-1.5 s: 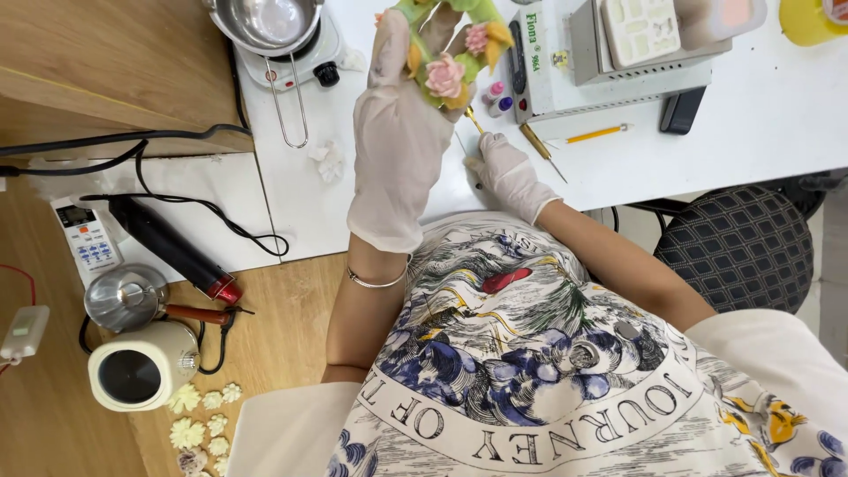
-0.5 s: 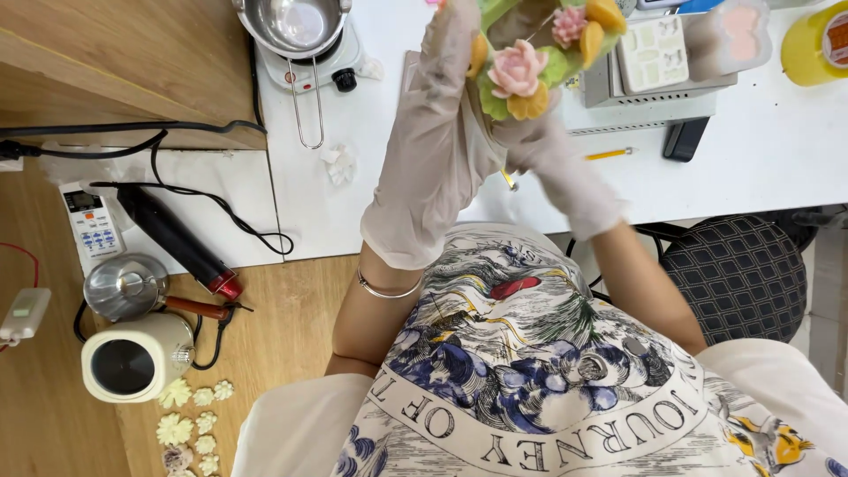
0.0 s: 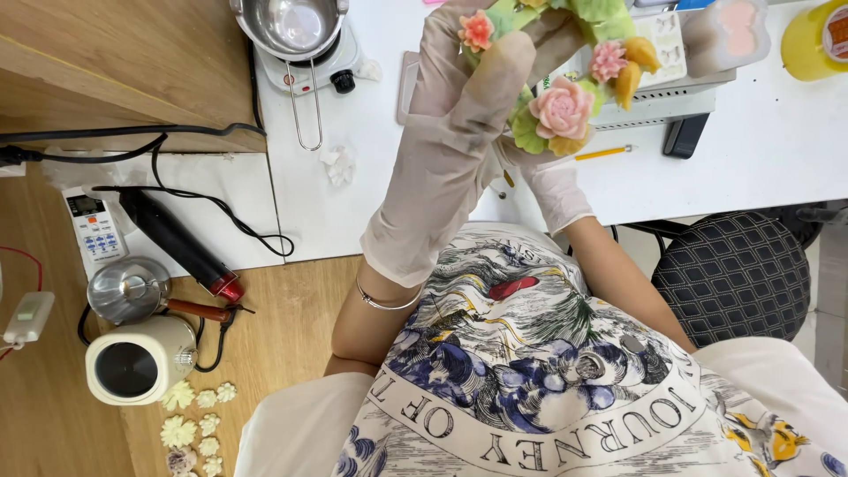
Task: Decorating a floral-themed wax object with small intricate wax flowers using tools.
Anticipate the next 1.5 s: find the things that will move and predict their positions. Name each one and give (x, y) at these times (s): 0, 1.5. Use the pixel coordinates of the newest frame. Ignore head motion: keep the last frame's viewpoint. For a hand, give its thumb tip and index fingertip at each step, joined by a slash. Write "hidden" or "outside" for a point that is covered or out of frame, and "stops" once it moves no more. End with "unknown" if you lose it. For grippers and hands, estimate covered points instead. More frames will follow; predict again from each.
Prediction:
left hand: (492, 141)/(477, 37) (501, 63)/(510, 20)
right hand: (497, 131)/(511, 108) (760, 79)/(736, 80)

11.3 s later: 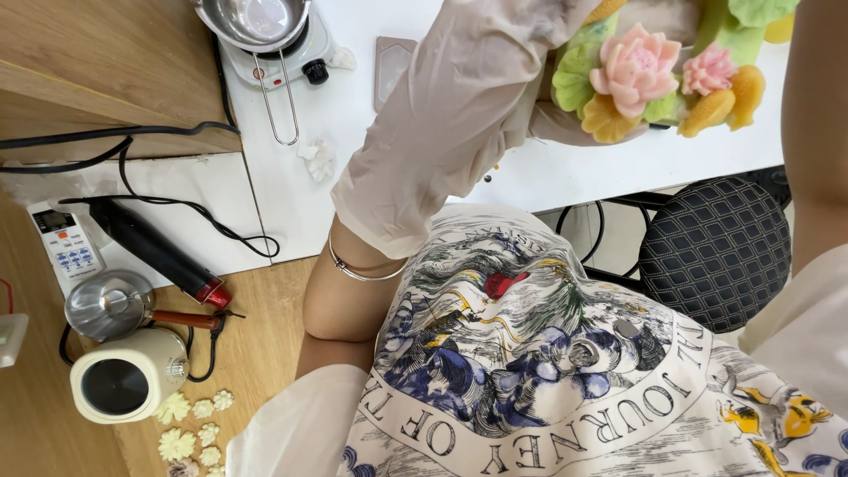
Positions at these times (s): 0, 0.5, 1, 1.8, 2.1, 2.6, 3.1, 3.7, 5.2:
green wax frame with flowers: (669, 46) (676, 52) (553, 35) (471, 35) (482, 24) (495, 31) (508, 34) (520, 47) (517, 53)
wooden-handled awl: hidden hidden hidden (505, 140) (519, 158) stops
white candle wick with metal tab: hidden hidden (463, 161) (463, 161) (463, 161) (650, 42) (553, 51) (567, 58) (550, 64)
left hand: (531, 67)/(537, 35) (558, 65)/(578, 13) (468, 33)/outside (426, 41)/outside (460, 55)/outside (483, 89)/outside (495, 93)/outside (433, 62)/outside (490, 93)/outside

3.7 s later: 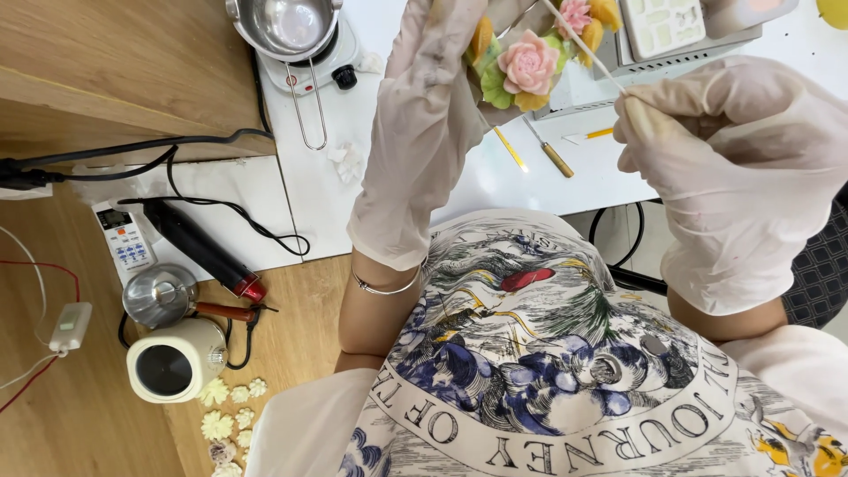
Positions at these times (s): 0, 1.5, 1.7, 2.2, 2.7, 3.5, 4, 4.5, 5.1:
green wax frame with flowers: (541, 40) (541, 46) (546, 46) (559, 49) (574, 53) (576, 62) (568, 63) (576, 51) (577, 56)
white candle wick with metal tab: (586, 49) (569, 56) (563, 55) (570, 44) (590, 51) (596, 64) (590, 67) hidden hidden
left hand: (449, 60)/outside (511, 88)/outside (527, 109)/(498, 9) (512, 85)/(496, 9) (537, 78)/(520, 6) (536, 109)/(521, 15) (525, 84)/(510, 23) (558, 90)/(547, 34) (570, 94)/(554, 50)
right hand: (631, 88)/(642, 100) (589, 111)/(615, 78) (581, 104)/(611, 80) (590, 94)/(618, 84) (606, 100)/(627, 97) (610, 113)/(636, 126) (625, 111)/(658, 93) (592, 74)/(610, 52) (591, 55)/(611, 89)

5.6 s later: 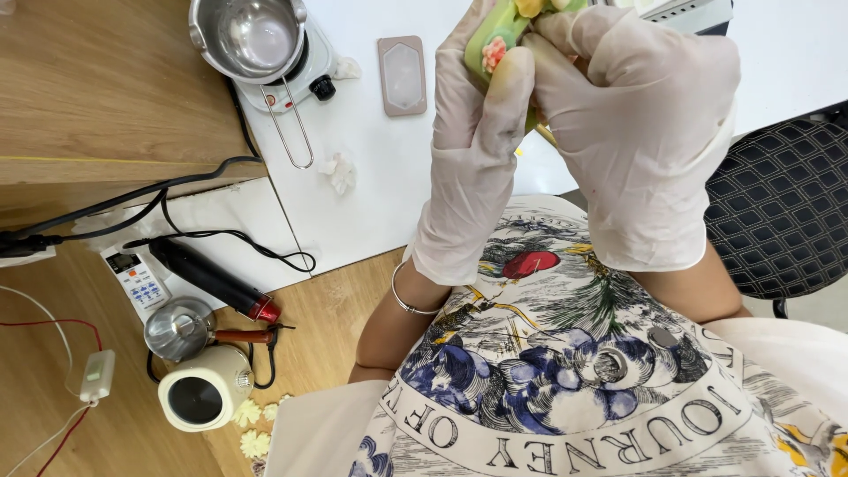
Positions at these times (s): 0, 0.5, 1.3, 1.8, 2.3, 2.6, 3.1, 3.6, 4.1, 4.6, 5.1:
green wax frame with flowers: (521, 34) (520, 33) (591, 54) (611, 89) (566, 48) (573, 50) (573, 53) (569, 54) (578, 58) (571, 53) (573, 52)
left hand: (512, 78)/(496, 21) (518, 74)/(497, 28) (578, 126)/(546, 7) (610, 134)/(595, 36) (562, 146)/(545, 30) (566, 130)/outside (557, 140)/outside (551, 145)/outside (546, 125)/outside (556, 122)/(543, 1) (563, 133)/(540, 20)
right hand: (528, 33)/(554, 50) (530, 38)/(570, 80) (567, 66)/(583, 54) (560, 77)/(578, 65) (561, 82)/(584, 67) (567, 74)/(580, 63) (575, 84)/(575, 55) (613, 117)/(583, 114) (617, 122)/(590, 121) (642, 174)/(618, 170) (656, 187)/(633, 180)

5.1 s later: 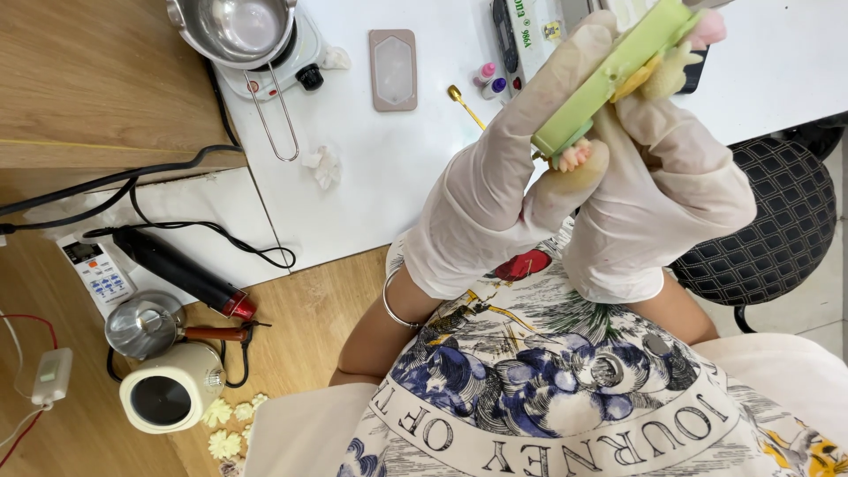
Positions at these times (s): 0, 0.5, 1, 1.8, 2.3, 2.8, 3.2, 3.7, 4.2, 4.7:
green wax frame with flowers: (617, 80) (622, 87) (619, 89) (620, 98) (632, 108) (635, 114) (638, 115) (620, 103) (626, 109) (627, 110)
left hand: (600, 156)/(588, 46) (592, 147)/(583, 43) (596, 157)/(591, 51) (602, 176)/(583, 68) (595, 163)/(585, 74) (607, 171)/(610, 88) (612, 170)/(622, 93) (605, 173)/(600, 77) (587, 159)/(576, 72) (563, 145)/(544, 58)
right hand: (640, 205)/(619, 197) (644, 209)/(624, 199) (645, 210)/(626, 198) (648, 217)/(628, 202) (646, 226)/(628, 208) (642, 228)/(625, 210) (642, 230)/(625, 210) (640, 227)/(623, 207) (605, 186)/(589, 164) (597, 168)/(595, 138)

